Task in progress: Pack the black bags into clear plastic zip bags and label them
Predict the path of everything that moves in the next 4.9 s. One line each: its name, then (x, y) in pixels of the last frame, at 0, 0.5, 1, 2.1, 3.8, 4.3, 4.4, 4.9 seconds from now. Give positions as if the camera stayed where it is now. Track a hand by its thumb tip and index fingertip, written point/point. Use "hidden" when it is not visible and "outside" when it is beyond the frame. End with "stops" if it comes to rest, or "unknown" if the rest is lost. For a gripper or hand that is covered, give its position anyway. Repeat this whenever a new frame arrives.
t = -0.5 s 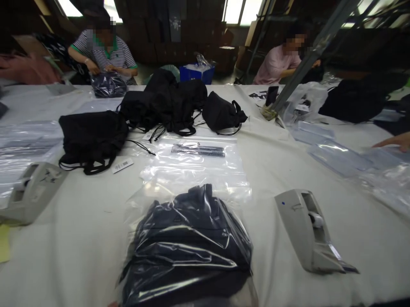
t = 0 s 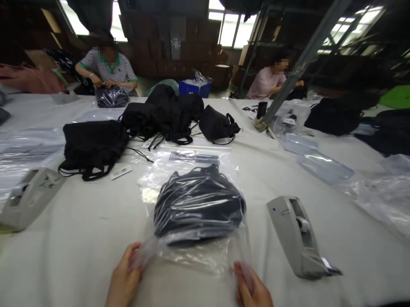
black drawstring bag: (199, 207) (197, 214) (193, 204) (185, 215) (191, 236) (191, 236) (191, 236) (187, 250)
clear plastic zip bag: (197, 222) (196, 236) (194, 219) (186, 243) (191, 228) (191, 228) (191, 228) (189, 253)
black drawstring bag: hidden hidden hidden hidden (191, 173) (163, 137) (155, 140) (111, 157)
left hand: (144, 256)/(146, 243) (123, 296)/(118, 275) (129, 297)/(135, 279) outside (138, 182)/(134, 172) unknown

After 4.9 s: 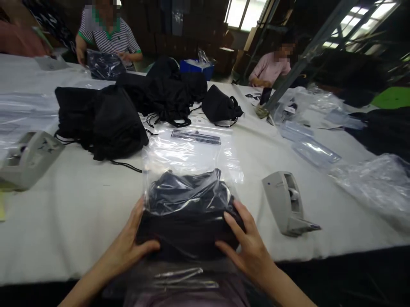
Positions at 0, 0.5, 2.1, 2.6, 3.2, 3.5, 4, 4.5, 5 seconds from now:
black drawstring bag: (189, 217) (193, 177) (193, 191) stops
clear plastic zip bag: (189, 222) (191, 197) (186, 207) (189, 202) (186, 202) (189, 201) (191, 194) (192, 181) (190, 188)
left hand: (157, 231)/(143, 193) (148, 220)/(139, 198) outside (195, 253)/(202, 237) (165, 268)/(184, 239) (171, 259)/(182, 229) (139, 270)/(156, 244) (146, 198)/(140, 201) (149, 186)/(149, 180)
right hand: (221, 232)/(225, 205) (248, 225)/(251, 210) (284, 287)/(276, 289) (213, 243)/(205, 238) outside/(217, 248) (240, 270)/(222, 267) (243, 240)/(236, 236) (249, 200)/(250, 202) (247, 186)/(245, 191)

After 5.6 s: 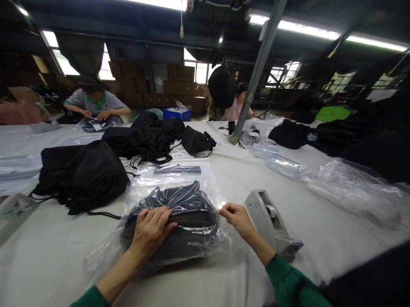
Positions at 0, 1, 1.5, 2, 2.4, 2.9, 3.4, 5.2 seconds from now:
piece of clear tape: hidden hidden (312, 265) (299, 258) (302, 264) (185, 219) (183, 203) hidden
right hand: (217, 207)/(221, 213) (295, 237)/(293, 246) (315, 264)/(310, 269) (302, 258)/(300, 263) (302, 273)/(303, 276) (191, 228)/(194, 232) (193, 214)/(189, 203) (292, 237)/(293, 243)

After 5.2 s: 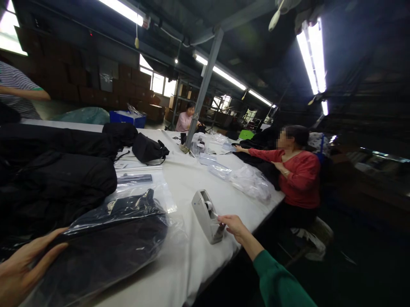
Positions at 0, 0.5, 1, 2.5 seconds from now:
piece of clear tape: (217, 217) (225, 238) (225, 232) (69, 219)
right hand: (218, 217)/(219, 222) (225, 238)/(225, 245) (227, 240)/(228, 246) (74, 228)/(76, 217)

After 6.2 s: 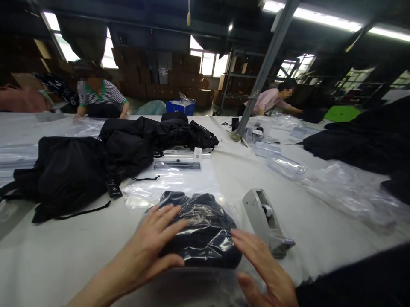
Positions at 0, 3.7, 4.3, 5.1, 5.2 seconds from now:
clear plastic zip bag: (195, 235) (185, 257) stops
white barcode label strip: hidden outside (109, 288) outside outside
left hand: (176, 256)/(186, 222) outside outside/(103, 292) outside outside
right hand: (238, 273)/(227, 240) (60, 258)/(67, 252) (102, 283)/(107, 280) outside outside

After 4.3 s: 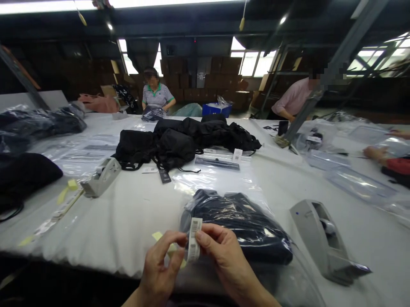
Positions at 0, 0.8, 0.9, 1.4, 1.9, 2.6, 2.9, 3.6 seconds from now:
white barcode label strip: (194, 239) (185, 266) (191, 269) (229, 255) (214, 274) (215, 267) (210, 265) (214, 265)
left hand: (183, 251)/(188, 241) outside outside (220, 266)/(217, 275) (213, 268)/(208, 276) (214, 272)/(216, 275) (204, 264)/(209, 259) (206, 265)/(209, 277)
right hand: (195, 231)/(193, 233) (197, 256)/(193, 292) (197, 260)/(192, 292) (246, 236)/(217, 264) (234, 254)/(226, 250) (217, 276)/(212, 259) (216, 272)/(208, 272) (213, 274)/(211, 269)

